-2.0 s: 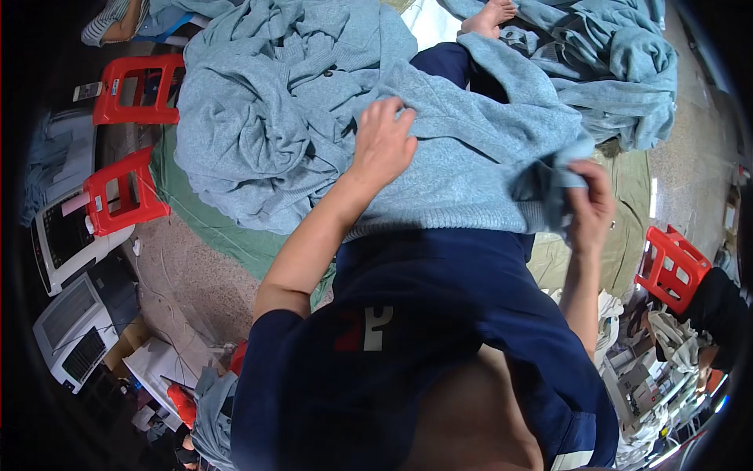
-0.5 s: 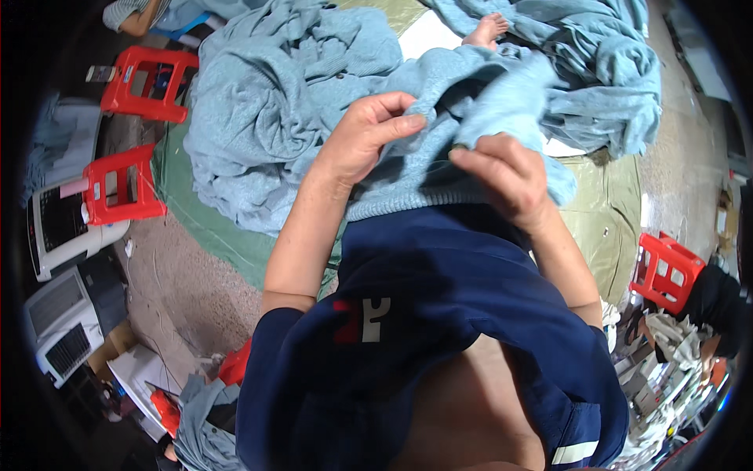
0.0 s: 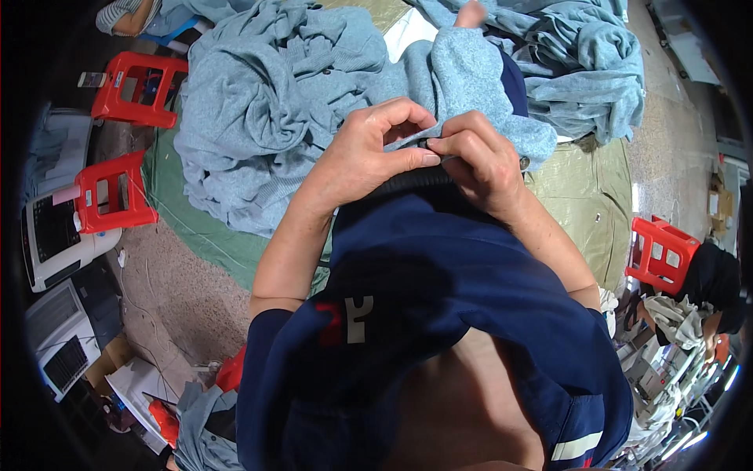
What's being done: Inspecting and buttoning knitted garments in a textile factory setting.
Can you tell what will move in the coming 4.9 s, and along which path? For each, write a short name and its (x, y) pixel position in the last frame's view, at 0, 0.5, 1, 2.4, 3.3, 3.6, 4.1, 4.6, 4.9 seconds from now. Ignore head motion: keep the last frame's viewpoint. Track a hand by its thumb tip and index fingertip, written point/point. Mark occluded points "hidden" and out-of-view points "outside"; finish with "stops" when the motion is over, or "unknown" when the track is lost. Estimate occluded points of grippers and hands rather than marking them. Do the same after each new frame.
light blue knitted cardigan: (459, 100) (452, 91) (427, 118) (445, 42) (445, 55) (448, 54) (438, 96) (441, 104) (438, 103)
left hand: (431, 157)/(431, 131) (426, 143)/(414, 128) (355, 163)/(351, 157) (431, 82)/(423, 57) (429, 93)/(433, 72) (435, 83)/(443, 70) (367, 69)/(370, 59) (385, 86)/(374, 70) (388, 90)/(382, 78)
right hand: (446, 155)/(443, 144) (444, 142)/(450, 130) (476, 161)/(468, 144) (437, 79)/(441, 55) (442, 90)/(451, 68) (448, 81)/(466, 66) (486, 97)/(483, 87) (516, 89)/(509, 76) (527, 92)/(525, 80)

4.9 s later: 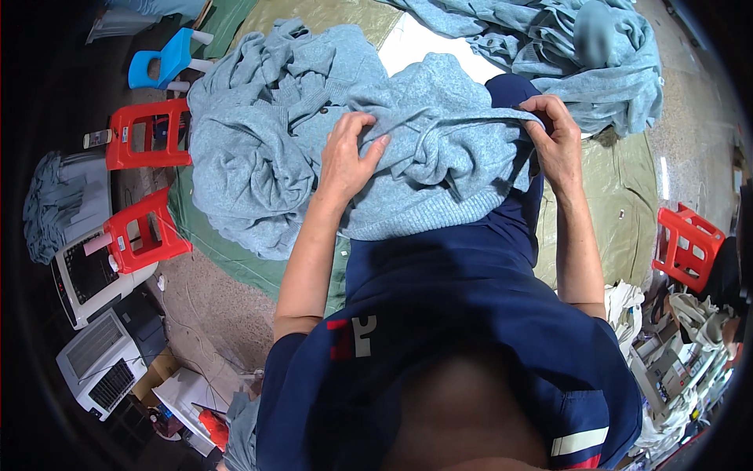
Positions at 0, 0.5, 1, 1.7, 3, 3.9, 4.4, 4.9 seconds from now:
light blue knitted cardigan: (433, 147) (433, 132) (428, 128) (434, 125) (444, 124) (442, 113) (490, 97) (621, 23)
left hand: (381, 137)/(373, 124) (407, 128)/(410, 131) (420, 168)/(414, 145) (422, 164)/(414, 146) (457, 153)/(451, 134) (433, 177)/(440, 162) (393, 143)/(398, 131) (360, 146)/(361, 138)
right hand: (528, 120)/(526, 107) (444, 168)/(442, 159) (433, 160)/(434, 133) (445, 161)/(447, 146) (477, 161)/(480, 159) (436, 174)/(471, 167) (582, 46)/(573, 23) unknown

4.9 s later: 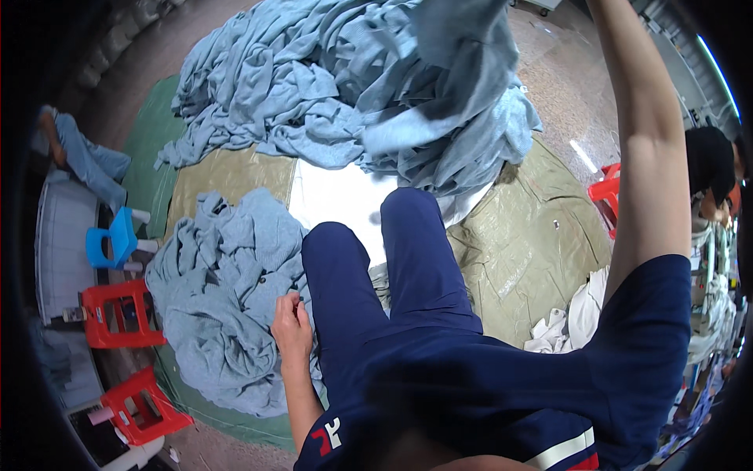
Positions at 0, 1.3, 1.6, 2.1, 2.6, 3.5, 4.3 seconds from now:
light blue knitted cardigan: hidden (257, 315) (370, 275) (319, 188) (591, 178) (312, 308) (158, 307)
left hand: (298, 307)/(295, 301) (333, 322)/(311, 300) (307, 345)/(283, 311) (92, 225)/(94, 200) unknown
right hand: outside (458, 182)/(432, 165) (537, 150)/(522, 134) (582, 116)/(572, 101) (661, 176)/(641, 145) (390, 207)/(385, 190) (343, 246)/(339, 217)

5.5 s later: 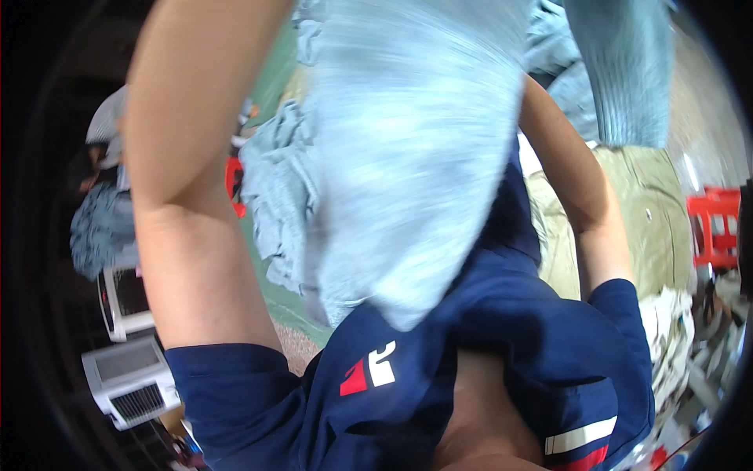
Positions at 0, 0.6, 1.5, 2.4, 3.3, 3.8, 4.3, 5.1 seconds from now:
light blue knitted cardigan: (418, 141) (473, 165) (456, 156) (454, 154) (448, 146) (442, 154) (462, 159) (458, 162)
left hand: outside (424, 165)/(421, 145) (473, 119)/(515, 102) (402, 63)/(408, 54) (478, 213)/(472, 208) (450, 227)/(467, 197) (487, 258)/(522, 241) (325, 179)/(324, 168)
right hand: (452, 35)/(435, 28) (556, 178)/(567, 168) (500, 149)/(494, 134) (516, 172)/(502, 161) (513, 141)/(500, 139) (526, 129)/(514, 132) (540, 132)/(554, 130) (613, 141)/(611, 132)

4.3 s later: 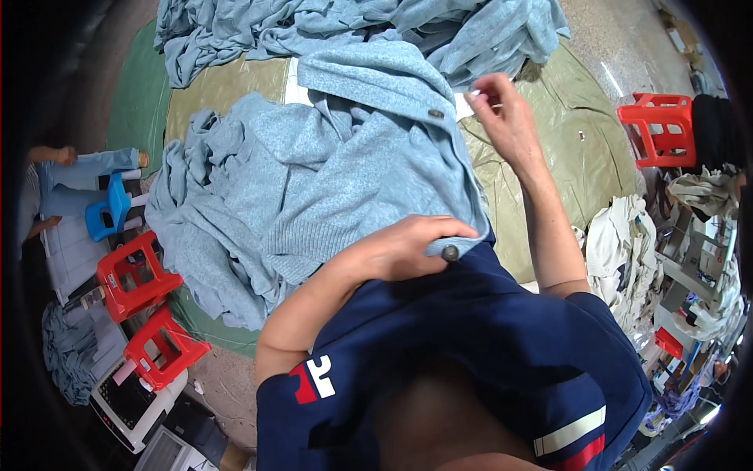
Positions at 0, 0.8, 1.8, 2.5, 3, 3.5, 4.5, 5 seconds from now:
light blue knitted cardigan: (376, 159) (371, 161) (321, 183) (335, 176) (380, 165) (205, 285) (325, 172) (319, 167)
left hand: (439, 263)/(472, 233) (235, 230)/(229, 217) (272, 198)/(264, 184) (263, 177)/(255, 149) (304, 135)/(304, 127) (123, 395)/(118, 369) (310, 167)/(315, 158) (324, 188)/(305, 177)
right hand: (462, 99)/(477, 89) (546, 85)/(542, 73) (335, 163)/(314, 159) (482, 173)/(465, 148) (536, 142)/(517, 130) (632, 244)/(617, 248) (346, 171)/(328, 169) (336, 169)/(320, 156)

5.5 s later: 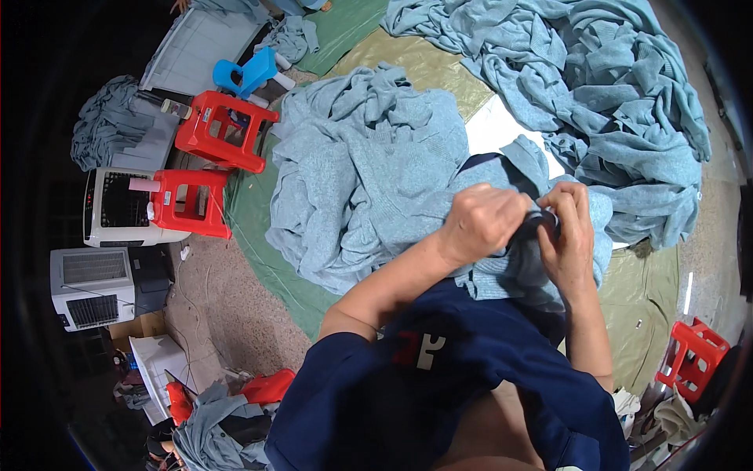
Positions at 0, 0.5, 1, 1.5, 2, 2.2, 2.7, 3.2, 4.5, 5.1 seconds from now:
light blue knitted cardigan: (512, 224) (506, 232) (536, 238) (536, 219) (532, 216) (523, 221) (520, 241) (505, 234) (510, 224) (529, 220)
left hand: (523, 214)/(522, 208) (429, 209)/(422, 202) (499, 206)/(505, 193) (517, 250)/(521, 223) (505, 229)/(504, 227) (499, 176)/(484, 172) (445, 212)/(436, 203) (434, 199)/(421, 195) (410, 174)/(414, 171) (506, 222)/(508, 216)
right hand: (546, 223)/(550, 206) (605, 249)/(613, 235) (555, 277)/(556, 266) (529, 241)/(537, 234) (524, 237)/(532, 235) (517, 239)/(530, 214) (575, 229)/(575, 217) (553, 255)/(561, 258) (557, 266)/(564, 250) (520, 253)/(525, 244)

